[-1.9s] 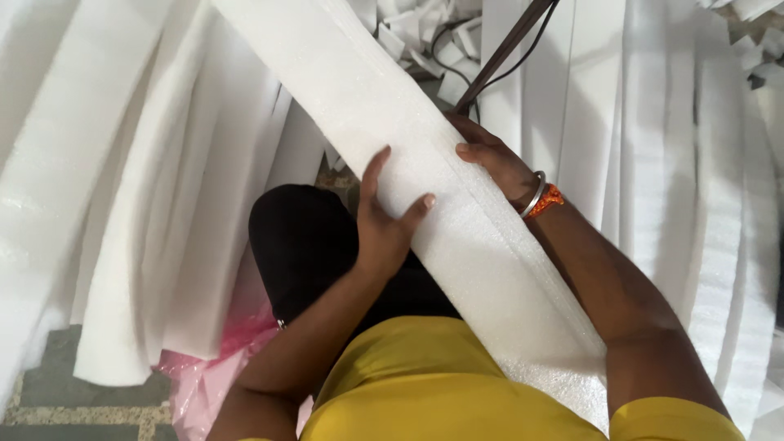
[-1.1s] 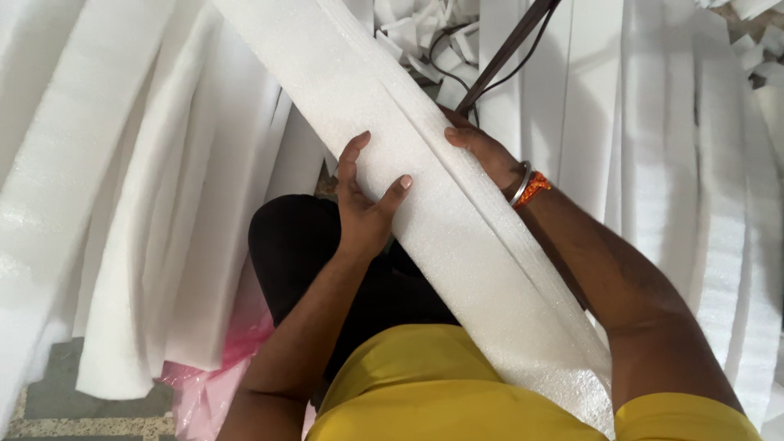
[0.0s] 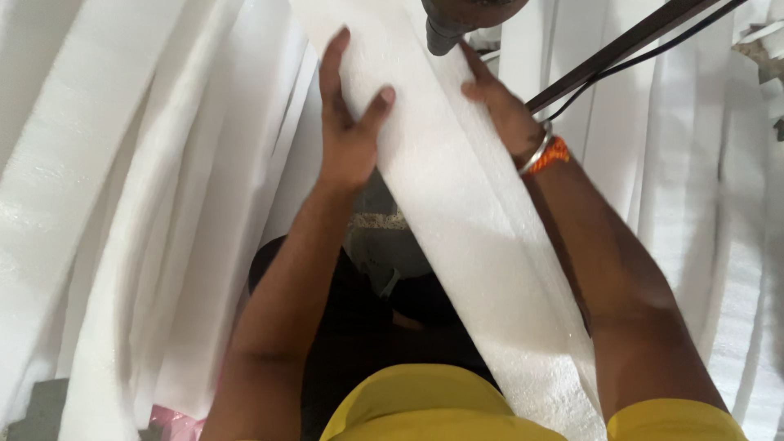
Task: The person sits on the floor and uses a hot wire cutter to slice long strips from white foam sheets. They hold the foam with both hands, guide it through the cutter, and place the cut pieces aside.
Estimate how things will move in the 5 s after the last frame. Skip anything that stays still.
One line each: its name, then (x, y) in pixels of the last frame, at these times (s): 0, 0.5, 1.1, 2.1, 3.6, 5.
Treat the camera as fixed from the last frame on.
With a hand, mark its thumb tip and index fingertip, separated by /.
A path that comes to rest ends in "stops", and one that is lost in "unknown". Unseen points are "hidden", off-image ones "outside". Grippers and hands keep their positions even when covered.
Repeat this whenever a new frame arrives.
white L-shaped joined foam piece: (429, 141) (414, 169) (405, 163) (412, 154) (413, 101) (390, 101)
left hand: (393, 99)/(348, 38) (419, 189)/(382, 137) (380, 133)/(345, 93) (437, 204)/(402, 158) (403, 127)/(356, 72) (421, 178)/(388, 134)
right hand: (459, 94)/(460, 41) (449, 208)/(453, 129) (471, 205)/(457, 166) (469, 166)/(452, 134) (469, 139)/(453, 66) (459, 153)/(445, 121)

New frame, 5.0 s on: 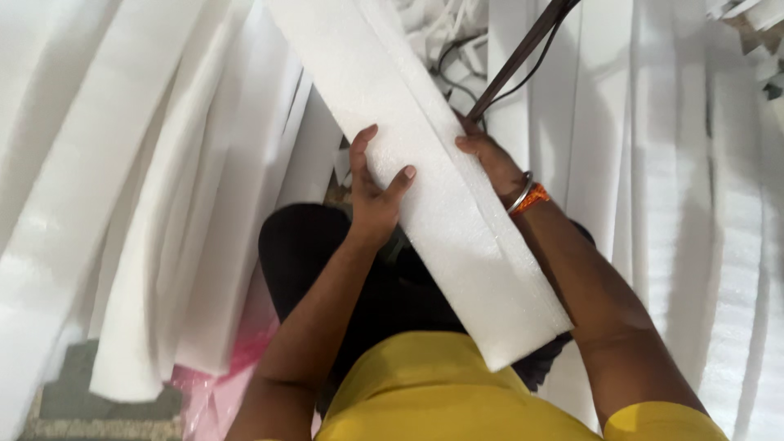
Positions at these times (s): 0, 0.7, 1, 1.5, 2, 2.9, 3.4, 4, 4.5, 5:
white L-shaped joined foam piece: (380, 92) (370, 4) (374, 29) (393, 100) (388, 135) (384, 49) (391, 83) (376, 129) (356, 160) (372, 157)
left hand: (414, 171)/(379, 127) (361, 38)/outside (370, 72)/(314, 17) (414, 171)/(352, 134) (393, 173)/(340, 157) outside (356, 75)/(324, 54) (409, 167)/(344, 144) (351, 165)/(339, 149) (379, 177)/(359, 159)
right hand: (453, 143)/(438, 111) (441, 4)/outside (460, 27)/(418, 4) (462, 172)/(451, 105) (452, 152)/(448, 127) outside/(415, 2) (439, 105)/(426, 52) (447, 266)/(452, 170) (473, 281)/(486, 207) (435, 191)/(430, 123)

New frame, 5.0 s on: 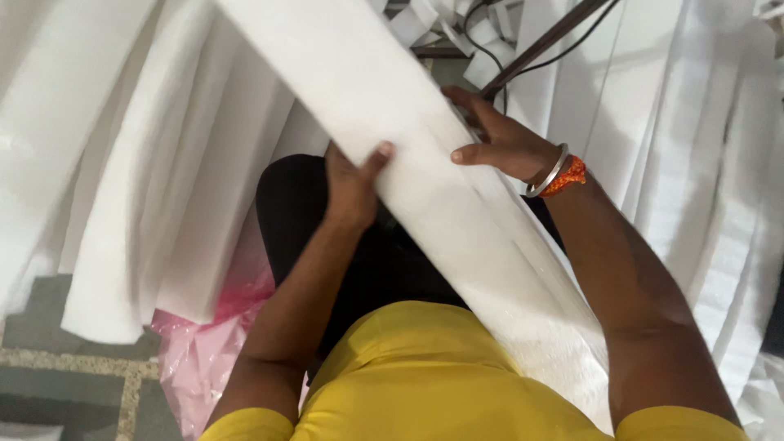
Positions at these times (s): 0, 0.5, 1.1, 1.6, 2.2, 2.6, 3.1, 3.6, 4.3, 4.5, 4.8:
white L-shaped joined foam piece: (386, 123) (378, 118) (370, 117) (365, 116) (381, 113) (380, 128) (400, 128) (402, 103) (391, 75) (276, 110) (140, 171)
left hand: (392, 144)/(370, 124) (363, 121)/(338, 91) (327, 81)/(292, 52) (291, 57)/(267, 29) (411, 148)/(354, 116) (451, 183)/(406, 124) (387, 169)/(405, 162) (367, 152)/(372, 127) (342, 101)/(341, 72) (208, 147)/(214, 119) outside
right hand: (451, 164)/(450, 91) (457, 176)/(448, 94) (478, 203)/(464, 116) (467, 188)/(460, 105) (445, 167)/(462, 88) (478, 210)/(455, 136) (516, 190)/(488, 162) (509, 146)/(492, 133) (595, 252)/(603, 246) (529, 194)/(547, 173) (354, 180)/(369, 166)

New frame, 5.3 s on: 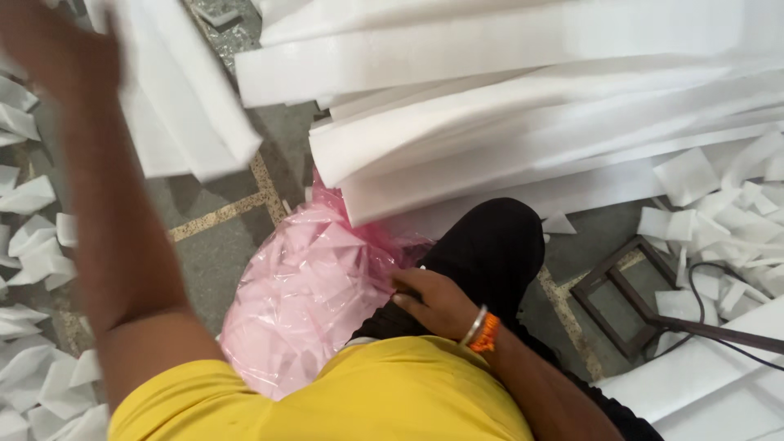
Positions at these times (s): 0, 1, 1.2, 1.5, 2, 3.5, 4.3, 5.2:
long white foam strip: (527, 98) (483, 133) (534, 131) (612, 145) (669, 259) (603, 380) (646, 396) (632, 388)
left hand: (164, 30)/outside (424, 128)/(412, 106) (468, 113)/(472, 83) (566, 64)/(559, 27) (559, 55)/(584, 39) (542, 172)/(558, 175) (594, 254)/(590, 247) (598, 257)/(572, 229)
right hand: (394, 303)/(388, 279) (520, 249)/(513, 227) (510, 239)/(504, 187) (603, 220)/(672, 139) outside/(724, 424) (618, 416)/(611, 395) (714, 359)/(764, 383) (677, 414)/(701, 439)

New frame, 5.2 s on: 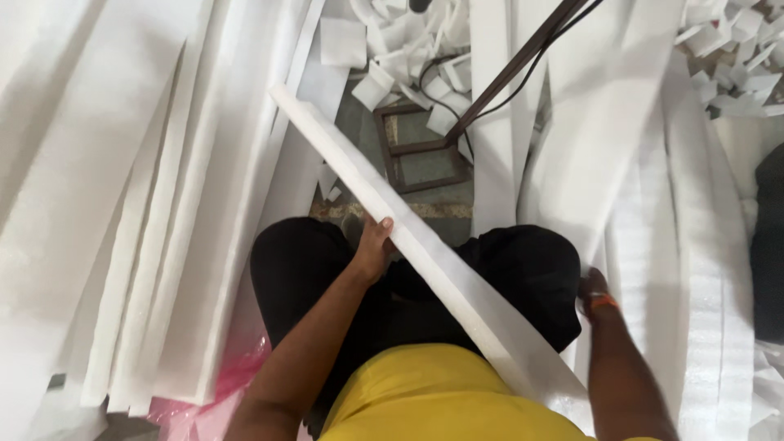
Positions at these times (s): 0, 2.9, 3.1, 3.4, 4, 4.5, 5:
long white foam strip: (478, 306) (487, 323) (481, 320) (509, 353) (358, 139) (472, 338) (460, 337)
long white foam strip: (594, 159) hidden (729, 144) (338, 209) (358, 328) (441, 331) (478, 367)
left hand: (389, 219)/(379, 197) (400, 230)/(385, 200) (395, 234)/(380, 203) (406, 234)/(397, 208) (439, 275)/(436, 228) (398, 279)/(383, 225) (282, 150)/(282, 123)

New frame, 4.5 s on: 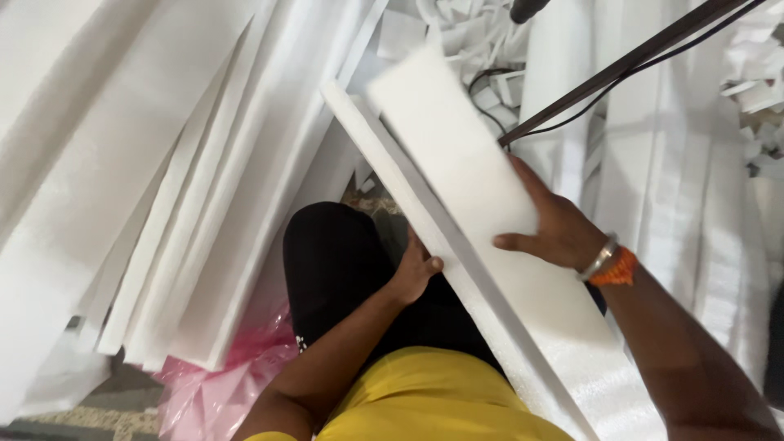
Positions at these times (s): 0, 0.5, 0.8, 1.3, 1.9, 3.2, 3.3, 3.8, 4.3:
long white foam strip: (502, 337) (492, 333) (523, 374) (515, 367) (513, 369) (512, 319) (509, 309) (511, 315) (513, 322)
long white foam strip: (545, 294) (544, 324) (571, 348) (555, 333) (554, 336) (557, 294) (556, 284) (552, 224) (559, 286)
left hand: (444, 265)/(430, 213) (369, 116)/(362, 95) (448, 176)/(429, 133) (452, 162)/(422, 131) (458, 162)/(426, 128) (422, 88)/(480, 79) (420, 74)/(478, 64) unknown
right hand: (490, 247)/(506, 158) (521, 276)/(533, 213) (520, 210)/(532, 150) (510, 193)/(534, 136) (508, 190)/(532, 133) (514, 137)/(522, 103) (513, 124)/(522, 90) (522, 66)/(533, 24) (521, 141)/(551, 82)

